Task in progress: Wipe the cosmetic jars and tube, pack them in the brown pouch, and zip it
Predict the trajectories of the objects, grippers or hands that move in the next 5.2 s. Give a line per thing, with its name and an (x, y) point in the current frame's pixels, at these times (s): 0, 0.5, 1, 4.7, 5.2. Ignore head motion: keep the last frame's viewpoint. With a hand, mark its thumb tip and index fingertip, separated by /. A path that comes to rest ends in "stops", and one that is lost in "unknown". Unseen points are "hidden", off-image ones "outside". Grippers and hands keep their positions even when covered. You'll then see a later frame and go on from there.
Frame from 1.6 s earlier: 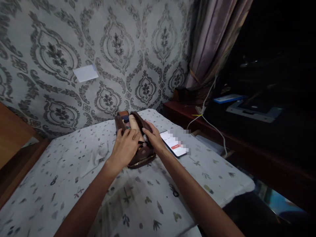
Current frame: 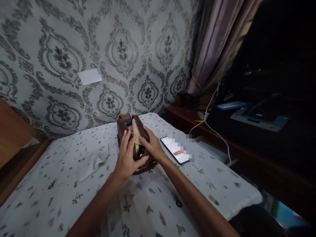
left hand: (145, 153)/(137, 134) (135, 149)/(131, 133) (129, 146)/(122, 130) (132, 114)/(132, 109) (135, 128)/(140, 115)
right hand: (139, 136)/(141, 125) (134, 139)/(139, 126) (133, 139)/(140, 126) (126, 142)/(136, 124) (126, 143)/(134, 128)

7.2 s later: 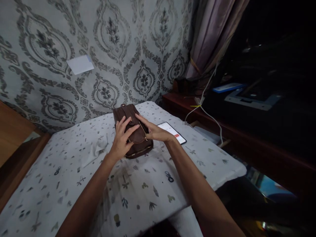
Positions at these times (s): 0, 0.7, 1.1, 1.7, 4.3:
left hand: (136, 136)/(139, 126) (135, 140)/(142, 130) (135, 140)/(141, 130) (139, 142)/(141, 128) (118, 105)/(115, 104)
right hand: (139, 138)/(134, 114) (138, 134)/(135, 113) (140, 132)/(139, 116) (142, 128)/(138, 117) (118, 123)/(123, 112)

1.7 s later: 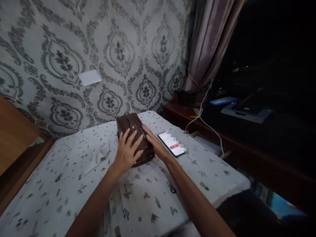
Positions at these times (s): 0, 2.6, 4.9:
left hand: (141, 149)/(144, 136) (121, 113)/(119, 112) (124, 113)/(121, 112)
right hand: (144, 136)/(141, 125) (121, 131)/(126, 120) (120, 128)/(122, 118)

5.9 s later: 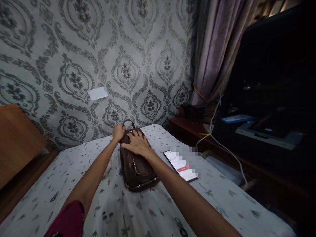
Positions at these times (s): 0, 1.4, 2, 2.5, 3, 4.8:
left hand: (124, 127)/(125, 129) (135, 121)/(134, 122) (126, 130)/(124, 130) stops

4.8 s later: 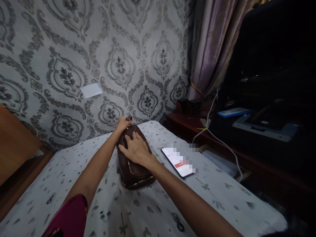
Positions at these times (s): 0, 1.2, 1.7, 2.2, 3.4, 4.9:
right hand: (120, 145)/(127, 135) (117, 151)/(123, 136) (119, 150)/(126, 137) (118, 150)/(125, 137) (118, 155)/(135, 139) (125, 148)/(133, 138)

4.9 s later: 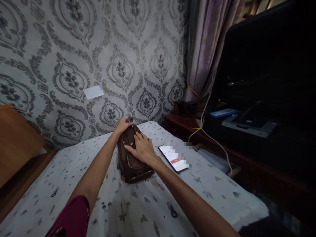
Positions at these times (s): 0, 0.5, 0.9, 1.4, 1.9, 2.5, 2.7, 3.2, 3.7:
right hand: (125, 145)/(133, 136) (124, 144)/(131, 135) (120, 146)/(129, 133) (120, 152)/(123, 139) (119, 152)/(124, 139) (123, 151)/(133, 140) (123, 152)/(133, 140) (124, 153)/(124, 141) (124, 153)/(123, 144)

